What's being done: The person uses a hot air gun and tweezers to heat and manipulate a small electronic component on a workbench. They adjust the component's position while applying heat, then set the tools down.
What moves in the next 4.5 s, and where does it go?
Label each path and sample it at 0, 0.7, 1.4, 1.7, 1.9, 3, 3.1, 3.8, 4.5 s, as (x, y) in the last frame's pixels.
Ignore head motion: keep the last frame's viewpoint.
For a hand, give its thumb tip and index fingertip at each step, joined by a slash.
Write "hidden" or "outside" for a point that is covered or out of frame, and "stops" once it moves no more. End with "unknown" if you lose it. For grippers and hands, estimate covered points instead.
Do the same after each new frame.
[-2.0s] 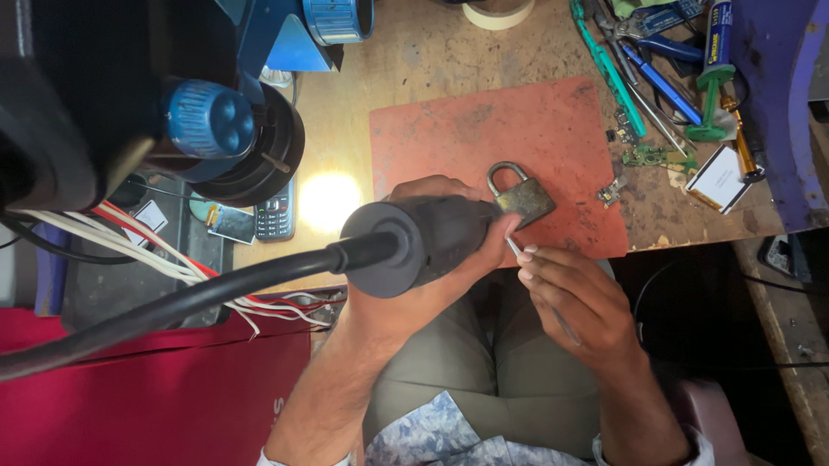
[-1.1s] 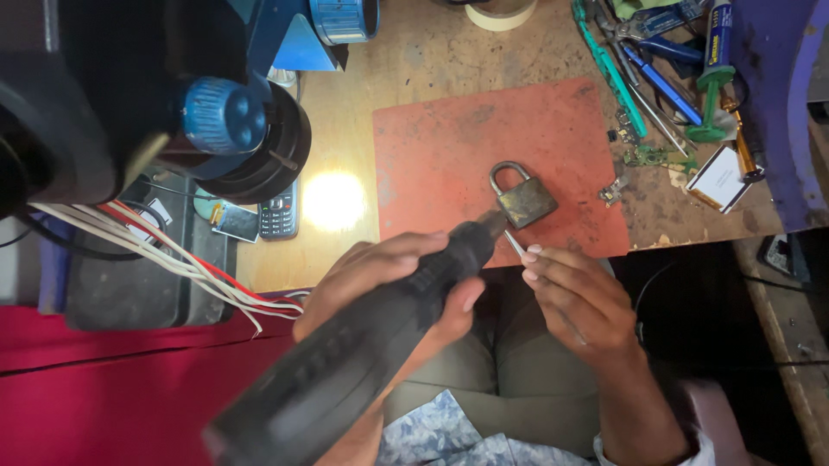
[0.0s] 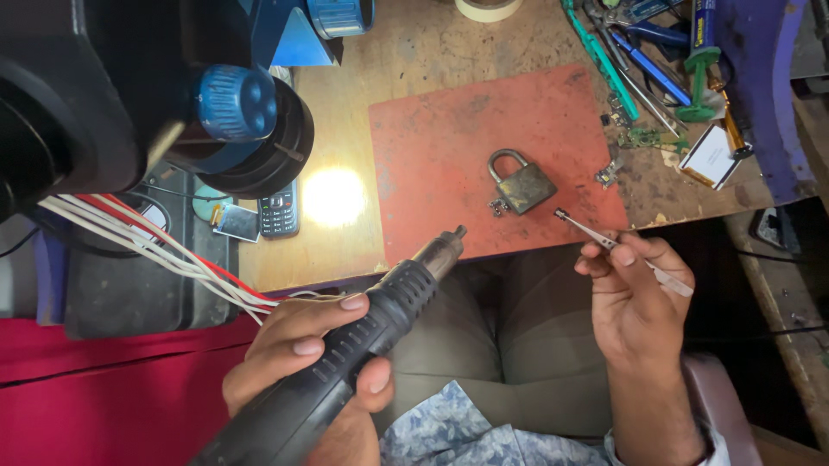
black hot air gun: (326, 373) (329, 363) (328, 362) (330, 364) (337, 356) (388, 319) (387, 319) (390, 322) (382, 327)
metal tweezers: (624, 254) (599, 260) (601, 262) (553, 268) (558, 258) (577, 252) (575, 252) (570, 256) (604, 262)
left hand: (387, 351)/(304, 340) (394, 337)/(305, 326) (392, 336)/(306, 323) (397, 337)/(312, 325) (415, 322)/(333, 308) (477, 287)/(407, 259) (477, 287)/(405, 262) (478, 288)/(409, 261) (469, 290)/(399, 268)
right hand: (626, 251)/(627, 249) (577, 248)/(593, 239) (580, 251)/(591, 240) (532, 257)/(546, 247) (542, 248)/(561, 238) (550, 237)/(572, 224) (546, 238)/(567, 223) (542, 240)/(560, 225) (576, 245)/(591, 228)

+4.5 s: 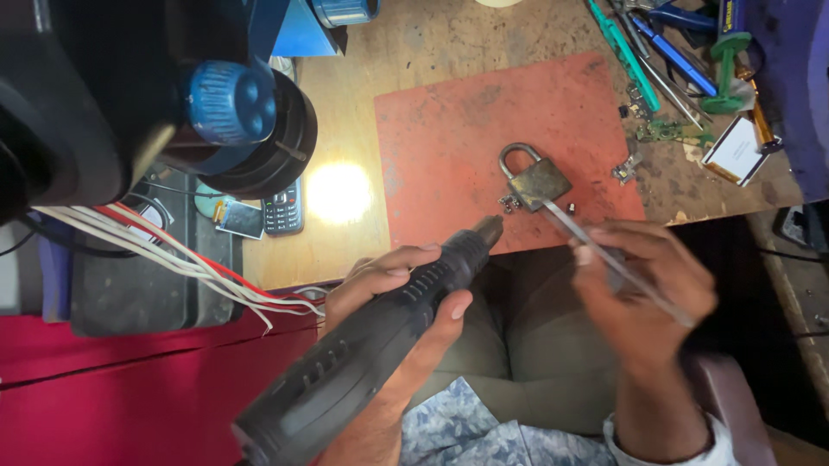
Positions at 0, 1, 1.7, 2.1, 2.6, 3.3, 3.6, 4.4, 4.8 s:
black hot air gun: (382, 331) (363, 342) (366, 340) (367, 337) (375, 330) stops
metal tweezers: (615, 263) (622, 285) (615, 280) (613, 288) (573, 283) (560, 271) stops
tiny metal connector: (571, 208) (571, 208) (572, 211) (565, 215) (515, 211) (511, 204) stops
left hand: (472, 293)/(399, 271) (456, 304)/(380, 285) (459, 303)/(384, 284) (460, 300)/(385, 281) (465, 296)/(389, 276) (469, 307)/(392, 271) stops
right hand: (586, 245)/(601, 228) (597, 262)/(621, 262) (590, 259)/(617, 254) (590, 265)/(615, 261) (550, 267)/(571, 260) (539, 253)/(560, 246) stops

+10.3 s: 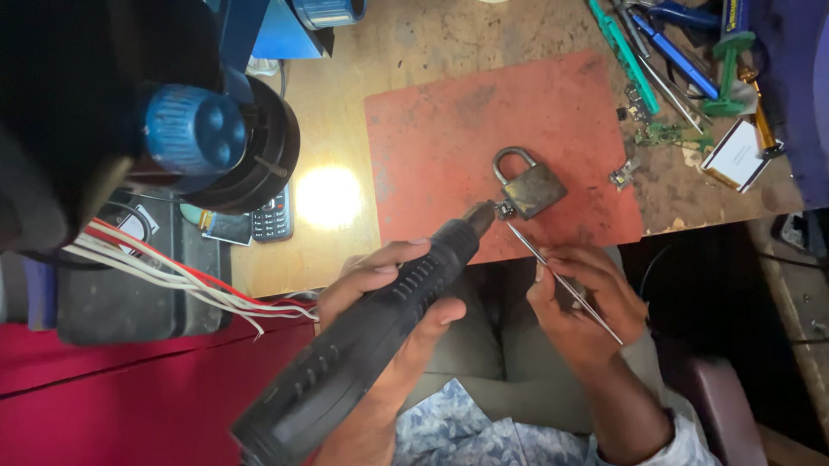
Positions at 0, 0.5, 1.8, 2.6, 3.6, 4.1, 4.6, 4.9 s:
black hot air gun: (372, 324) (359, 320) (347, 338) (358, 331) (364, 331) (373, 328) stops
metal tweezers: (565, 283) (605, 303) (603, 217) (602, 246) (598, 246) (598, 249) (594, 253) (592, 254)
left hand: (463, 313)/(387, 270) (446, 310)/(371, 275) (431, 319)/(359, 282) (445, 316)/(368, 280) (455, 318)/(379, 276) (463, 319)/(389, 274) (464, 316)/(391, 271) (467, 315)/(397, 273)
right hand: (541, 264)/(560, 259) (567, 276)/(584, 267) (544, 218)/(575, 212) (561, 244)/(575, 234) (559, 243)/(569, 232) (560, 245)/(569, 232) (557, 250)/(566, 238) (557, 251)/(566, 239)

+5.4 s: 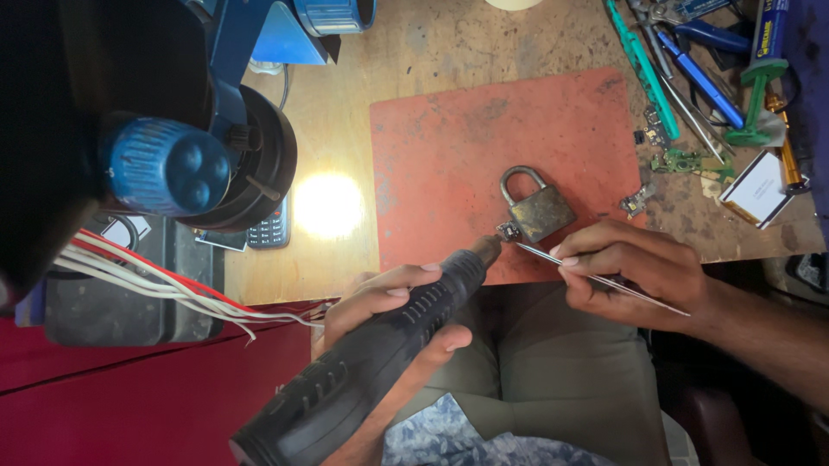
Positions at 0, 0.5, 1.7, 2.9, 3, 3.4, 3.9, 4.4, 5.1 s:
black hot air gun: (378, 346) (378, 345) (378, 343) (377, 341) (378, 341) (375, 341) (374, 361) (376, 371) (379, 376)
metal tweezers: (602, 278) (600, 276) (601, 275) (588, 301) (582, 304) (570, 297) (584, 303) stops
left hand: (468, 337)/(399, 292) (468, 337)/(398, 292) (469, 336)/(401, 290) (468, 335)/(398, 289) (467, 334)/(398, 288) (467, 333)/(395, 290) (462, 344)/(389, 305) (463, 356)/(396, 317) (468, 359)/(398, 321)
right hand: (564, 270)/(577, 263) (564, 270)/(576, 260) (564, 267)/(576, 257) (560, 287)/(568, 276) (554, 287)/(569, 285) (549, 279)/(561, 277) (556, 294)/(570, 287) (558, 295)/(571, 292) (562, 295)/(575, 293)

